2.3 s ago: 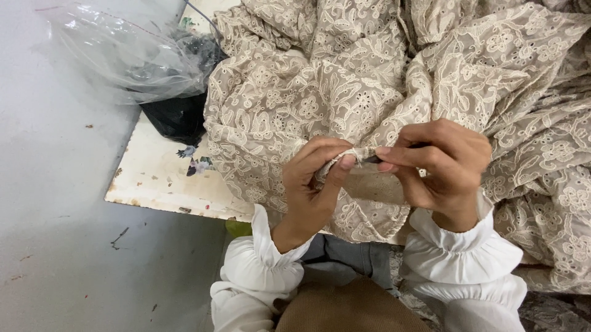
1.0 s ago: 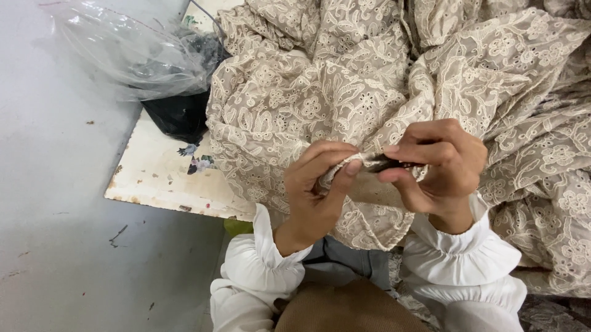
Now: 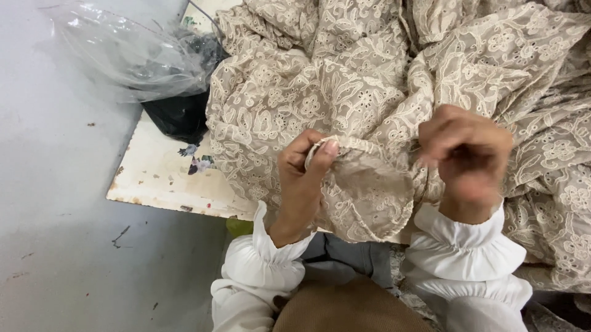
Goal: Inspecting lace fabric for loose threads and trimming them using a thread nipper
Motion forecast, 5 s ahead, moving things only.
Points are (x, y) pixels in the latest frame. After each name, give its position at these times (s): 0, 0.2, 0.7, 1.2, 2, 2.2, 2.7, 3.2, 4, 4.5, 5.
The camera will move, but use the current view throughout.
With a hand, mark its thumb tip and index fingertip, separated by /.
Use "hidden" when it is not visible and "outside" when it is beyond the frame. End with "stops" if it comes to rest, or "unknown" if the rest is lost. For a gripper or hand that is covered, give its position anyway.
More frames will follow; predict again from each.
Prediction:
beige lace garment: (328, 115) (326, 111) (326, 114) (323, 115) (313, 123) (311, 119) (317, 102) (314, 71) (343, 71) (330, 59) (352, 91)
dark metal thread nipper: (396, 148) (402, 145) (388, 149) (426, 136) (355, 198) (361, 202) (415, 202) (403, 123) (461, 52) (421, 92) (469, 103)
left hand: (333, 146)/(333, 162) (331, 147)/(335, 163) (337, 151)/(339, 162) (345, 156)/(351, 151) (324, 175)/(311, 176) (326, 167)/(322, 170) (340, 150)/(322, 169) (351, 116)/(338, 133) (355, 116)/(355, 109) (350, 105)/(364, 86) (347, 113)/(342, 102)
right hand: (454, 182)/(430, 157) (391, 154)/(393, 134) (379, 156)/(383, 143) (396, 143)/(393, 136) (356, 173)/(350, 169) (351, 179)/(347, 178) (382, 191)/(382, 183) (386, 133)/(393, 122) (443, 48)/(458, 24) (384, 105)/(381, 92) (435, 105)/(427, 103)

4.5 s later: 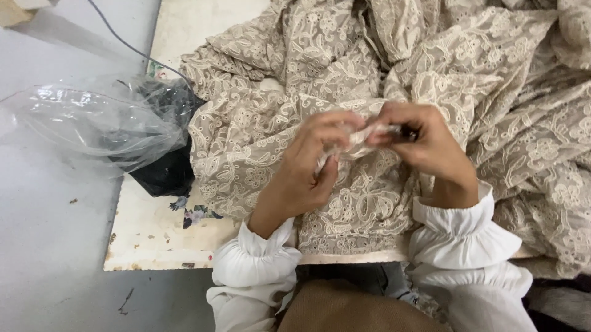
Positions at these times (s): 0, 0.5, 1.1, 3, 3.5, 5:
beige lace garment: (309, 115) (338, 147) (322, 149) (347, 118) (318, 130) (327, 102)
dark metal thread nipper: (406, 133) (456, 143) (462, 128) hidden hidden hidden
left hand: (339, 161)/(349, 145) (338, 181)/(330, 164) (291, 162)/(286, 155) (214, 43)/(196, 24) (262, 164)/(263, 172) (419, 142)/(424, 139)
right hand: (371, 149)/(366, 137) (422, 146)/(414, 146) (413, 119)/(421, 109) (589, 87)/(571, 72) (431, 129)/(439, 114) (494, 42)/(478, 33)

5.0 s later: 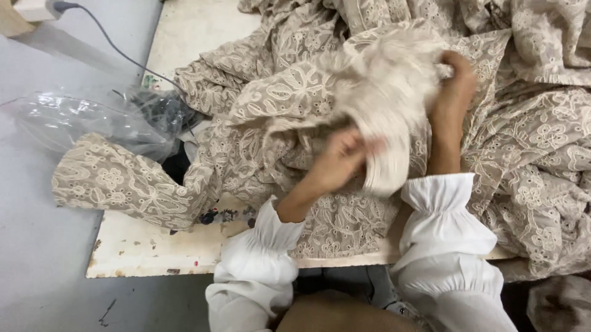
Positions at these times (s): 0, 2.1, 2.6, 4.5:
beige lace garment: (305, 111) (301, 123) stops
dark metal thread nipper: hidden (409, 135) (410, 155) (408, 139)
left hand: (383, 144)/(388, 142) (320, 185)/(333, 177) (320, 195)/(332, 184) (329, 163)/(339, 140)
right hand: (448, 59)/(435, 51) (395, 141)/(408, 123) (398, 160)/(414, 148) (382, 168)/(401, 123)

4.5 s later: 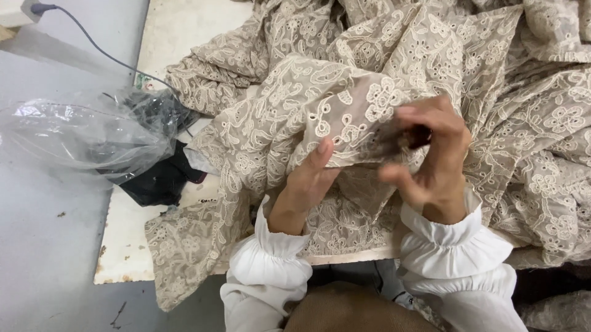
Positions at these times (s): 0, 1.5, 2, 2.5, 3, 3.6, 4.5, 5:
beige lace garment: (300, 120) (301, 125) (293, 125) (294, 124) (285, 121) (288, 124) (284, 125) (290, 124)
dark metal thread nipper: (409, 138) (427, 173) (393, 144) (381, 152) (395, 155) (414, 159) (397, 170) (374, 188)
left hand: (327, 161)/(336, 137) (338, 176)/(341, 164) (332, 177)/(328, 166) (330, 175)/(331, 166) (303, 149)/(299, 93) (341, 167)/(337, 161) (331, 165)/(319, 130) (299, 154)/(323, 161)
right hand: (383, 170)/(401, 122) (392, 178)/(389, 170) (379, 154)/(387, 143) (371, 162)/(374, 148) (393, 196)/(394, 193) (395, 180)/(403, 141) (386, 174)/(399, 154) (348, 171)/(348, 155)

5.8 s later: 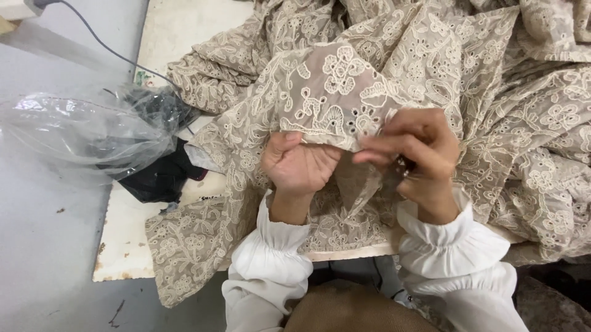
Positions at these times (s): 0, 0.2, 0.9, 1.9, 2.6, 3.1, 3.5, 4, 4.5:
beige lace garment: (295, 115) (296, 120) (323, 114) (343, 113) (320, 118) (319, 121) (321, 122) (316, 122) (315, 126)
dark metal thread nipper: (403, 165) (416, 122) (439, 127) (461, 140) (435, 136) (412, 165) (442, 134) (390, 145) (414, 151)
left hand: (295, 136)/(318, 141) (324, 135)/(333, 102) (354, 137)/(357, 129) (303, 92)/(368, 94) (359, 143)/(340, 105) (362, 148)/(362, 165) (365, 146)/(364, 132) (362, 146)/(363, 147) (340, 154)/(366, 140)
right hand: (357, 155)/(371, 140) (389, 108)/(400, 85) (410, 96)/(412, 94) (445, 93)/(420, 108) (396, 132)/(397, 136) (383, 136)/(391, 130) (423, 159)/(435, 116) (388, 149)/(399, 135) (386, 129)/(394, 119)

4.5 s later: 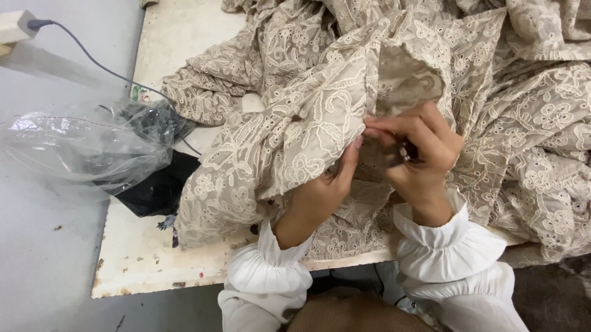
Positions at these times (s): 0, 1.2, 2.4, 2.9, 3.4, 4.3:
beige lace garment: (305, 134) (310, 150) (304, 158) (311, 151) (317, 152) (323, 150)
dark metal thread nipper: (402, 154) (416, 126) (403, 147) (412, 155) (422, 163) (402, 149)
left hand: (332, 160)/(356, 145) (265, 119)/(263, 122) (312, 138)/(264, 99) (290, 126)/(306, 133) (335, 152)/(295, 106) (350, 159)/(316, 112)
right hand: (374, 133)/(380, 123) (377, 131)/(375, 131) (373, 138)/(376, 115) (412, 141)/(410, 152) (384, 146)/(381, 139) (366, 145)/(363, 144)

